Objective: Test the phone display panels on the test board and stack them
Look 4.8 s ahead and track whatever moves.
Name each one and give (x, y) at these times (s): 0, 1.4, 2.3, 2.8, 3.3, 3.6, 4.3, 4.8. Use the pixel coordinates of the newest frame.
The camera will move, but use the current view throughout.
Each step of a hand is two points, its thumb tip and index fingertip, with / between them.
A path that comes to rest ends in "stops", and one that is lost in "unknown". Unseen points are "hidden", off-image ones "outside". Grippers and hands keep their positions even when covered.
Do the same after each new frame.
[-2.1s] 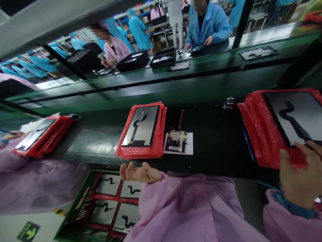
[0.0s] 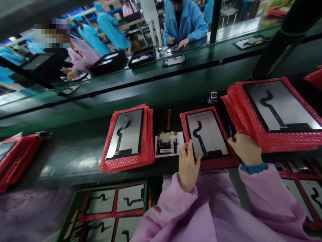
blue pen: (231, 133) (267, 156) (226, 149) (224, 150) (280, 133) outside outside (246, 171)
left hand: (197, 155)/(191, 140) (198, 165)/(201, 172) (202, 156)/(204, 149) (201, 156)/(203, 149) (201, 155)/(203, 149) (201, 155)/(203, 149) (197, 159)/(202, 153) (218, 185)/(228, 192)
right hand: (232, 137)/(235, 141) (256, 151)/(245, 156) (210, 144)/(218, 152) (209, 145)/(217, 153) unknown

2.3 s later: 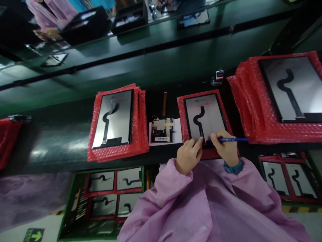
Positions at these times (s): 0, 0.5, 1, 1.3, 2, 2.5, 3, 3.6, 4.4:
blue pen: (229, 140) (226, 141) (294, 124) outside outside (253, 169) (248, 170) (233, 179) (234, 136)
left hand: (200, 145)/(203, 138) (200, 145)/(202, 138) (199, 145)/(202, 138) (200, 144)/(202, 138) (196, 149)/(201, 143) (218, 180)/(226, 184) (217, 181)/(225, 184) (212, 190)/(207, 153) (196, 148)/(198, 138)

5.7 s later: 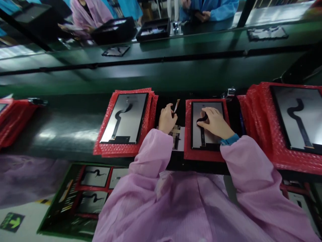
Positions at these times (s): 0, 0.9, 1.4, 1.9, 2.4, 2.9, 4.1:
orange test ribbon cable: (177, 106) (174, 102) (187, 115) (188, 120) hidden hidden hidden
left hand: (174, 115)/(174, 105) (176, 105)/(174, 99) (186, 115)/(189, 115) (188, 121)/(188, 125) stops
right hand: (198, 123)/(200, 110) (196, 121)/(204, 101) (195, 117)/(194, 124) (193, 123)/(194, 128) stops

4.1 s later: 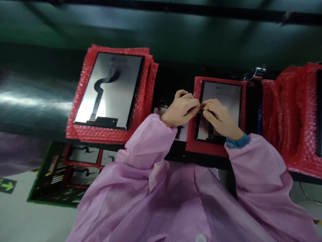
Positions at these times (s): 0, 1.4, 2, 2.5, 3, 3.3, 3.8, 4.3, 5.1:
orange test ribbon cable: hidden hidden hidden hidden hidden hidden (198, 100) (189, 97) (189, 97)
left hand: (197, 107)/(196, 112) (198, 109)/(197, 114) (198, 110)/(196, 113) (200, 109)/(197, 112) (199, 111)/(196, 113) (199, 111)/(197, 112) (191, 99)/(192, 91) (178, 137)/(180, 127) (201, 138)/(202, 130)
right hand: (203, 111)/(206, 117) (199, 112)/(202, 118) (199, 113)/(201, 118) (199, 113)/(202, 118) (199, 114)/(200, 117) (201, 111)/(201, 117) (211, 103)/(206, 101) (236, 137)/(237, 127) (254, 139)/(256, 128)

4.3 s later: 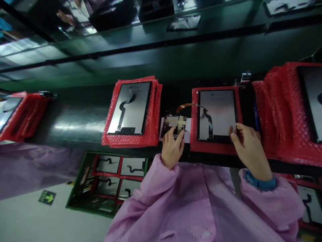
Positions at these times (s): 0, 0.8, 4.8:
left hand: (182, 139)/(183, 131) (201, 138)/(203, 132) unknown
right hand: (233, 134)/(233, 125) (246, 133)/(247, 123) unknown

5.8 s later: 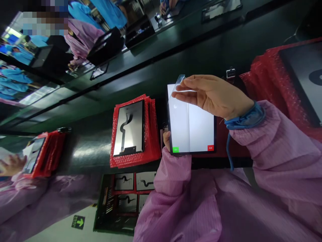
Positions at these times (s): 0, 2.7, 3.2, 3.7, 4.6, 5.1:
display panel with black flex cable: hidden (191, 114) (195, 117) (208, 116) (209, 116) hidden
clear plastic film: (179, 108) (211, 101) hidden hidden hidden hidden
right hand: (181, 78)/(185, 84) (213, 84)/(208, 78) (192, 71)/(192, 75) (201, 79)/(205, 82) (202, 77)/(207, 81) unknown

